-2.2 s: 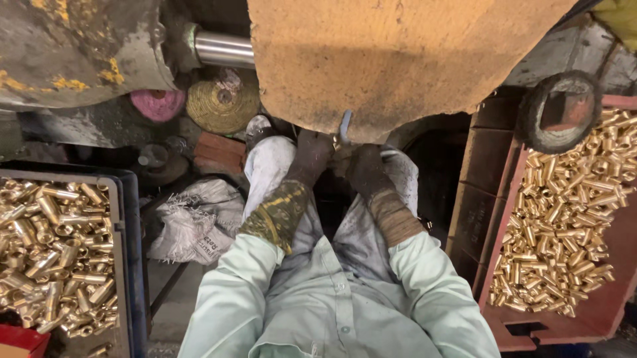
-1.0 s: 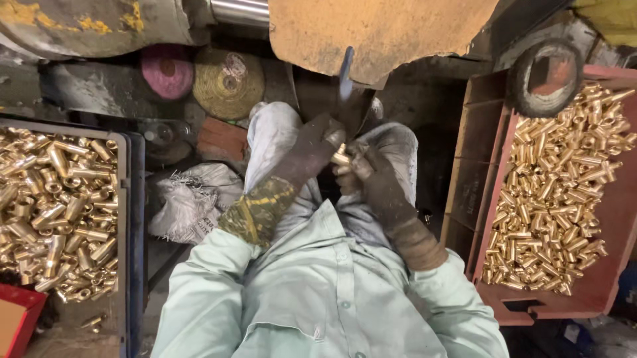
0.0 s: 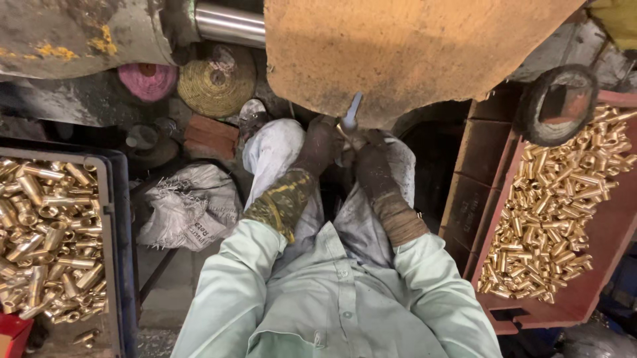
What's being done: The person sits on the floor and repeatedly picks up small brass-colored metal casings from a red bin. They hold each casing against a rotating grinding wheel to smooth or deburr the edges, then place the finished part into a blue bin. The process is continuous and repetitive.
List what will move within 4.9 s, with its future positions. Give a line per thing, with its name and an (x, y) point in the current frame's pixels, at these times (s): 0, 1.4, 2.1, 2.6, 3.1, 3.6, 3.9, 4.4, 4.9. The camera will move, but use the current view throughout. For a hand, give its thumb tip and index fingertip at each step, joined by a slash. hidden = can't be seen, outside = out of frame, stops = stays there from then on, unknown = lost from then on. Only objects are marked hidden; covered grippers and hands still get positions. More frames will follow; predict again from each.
brass tee fitting: (343, 130) (339, 132) (363, 124) (338, 237) (350, 203) (344, 132) (341, 132) (340, 141) (332, 132)
left hand: (331, 115)/(342, 125) (329, 123)/(337, 128) (352, 130)/(350, 126) (339, 239)/(329, 204) (344, 217)/(335, 183) (334, 117)/(334, 108) (332, 117)/(334, 109) (333, 124)/(332, 119) (326, 122)/(330, 112)
right hand: (356, 149)/(351, 134) (347, 140)/(343, 132) (362, 127)/(351, 126) (336, 244)/(350, 220) (339, 223)/(342, 181) (333, 140)/(337, 136) (333, 139)/(333, 138) (332, 145)/(337, 145) (329, 140)/(328, 139)

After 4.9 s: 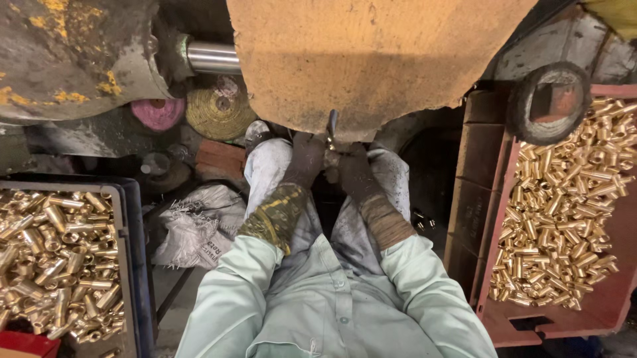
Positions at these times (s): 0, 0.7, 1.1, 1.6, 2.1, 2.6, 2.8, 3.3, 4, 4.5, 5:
brass tee fitting: (330, 143) (340, 185) (341, 199) (344, 146) (340, 142) (343, 140) (344, 143) (337, 139) (344, 139) (341, 141) (332, 153)
left hand: (324, 134)/(328, 124) (323, 174)/(322, 162) (320, 194)/(327, 186) (328, 145)/(330, 142) (329, 129)/(333, 137) (330, 129)/(334, 129) (330, 138)/(329, 129) (326, 127)/(332, 129) (331, 138)/(320, 122) (330, 128)/(334, 127) (320, 161)/(315, 149)
right hand: (326, 152)/(325, 151) (345, 185)/(335, 183) (335, 213)/(339, 182) (339, 151)/(355, 123) (334, 147)/(338, 152) (339, 147)/(344, 144) (342, 148)/(350, 127) (333, 149)/(335, 143) (343, 149)/(350, 121) (335, 150)/(344, 139) (331, 168)/(326, 161)

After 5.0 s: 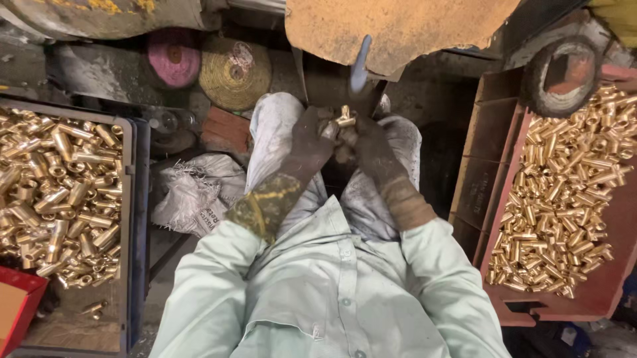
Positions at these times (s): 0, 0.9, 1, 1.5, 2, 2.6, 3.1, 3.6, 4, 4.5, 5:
brass tee fitting: (345, 118) (343, 145) (335, 172) (292, 213) hidden hidden hidden hidden hidden hidden hidden
red cardboard box lid: (15, 308) (15, 308) (15, 308) (15, 308) (15, 308) (15, 308) (5, 288) outside outside outside outside
left hand: (333, 125)/(329, 113) (329, 146)/(330, 135) (318, 181)/(322, 166) (282, 224)/(281, 204) (68, 201)/(69, 205) (54, 226)/(33, 227) (49, 280)/(30, 282) outside outside outside (37, 303)/(19, 307)
right hand: (343, 132)/(338, 127) (350, 167)/(342, 138) (342, 198)/(341, 153) (295, 231)/(291, 185) (281, 192)/(267, 167) (282, 181)/(275, 160) (285, 183)/(278, 162) (281, 183)/(273, 163) (275, 190)/(269, 170) (281, 190)/(272, 169) (290, 185)/(281, 162)

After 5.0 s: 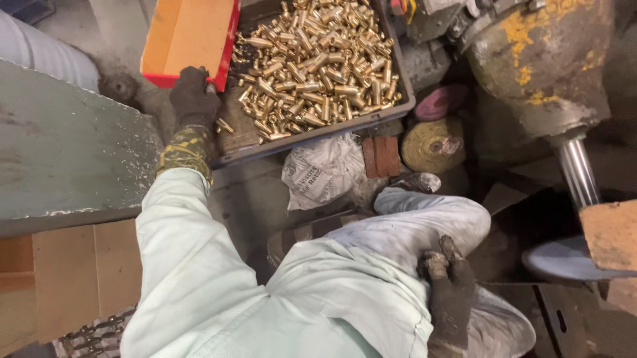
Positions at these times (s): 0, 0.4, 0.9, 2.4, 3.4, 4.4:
red cardboard box lid: (191, 38) (198, 63) hidden hidden hidden (365, 211)
left hand: (211, 85)/(205, 74) (316, 70)/(318, 58) (456, 188)/(472, 183) (495, 291)/(508, 283) (484, 267)/(494, 251) outside
right hand: (432, 260)/(443, 241) (491, 298)/(502, 287) outside outside outside outside

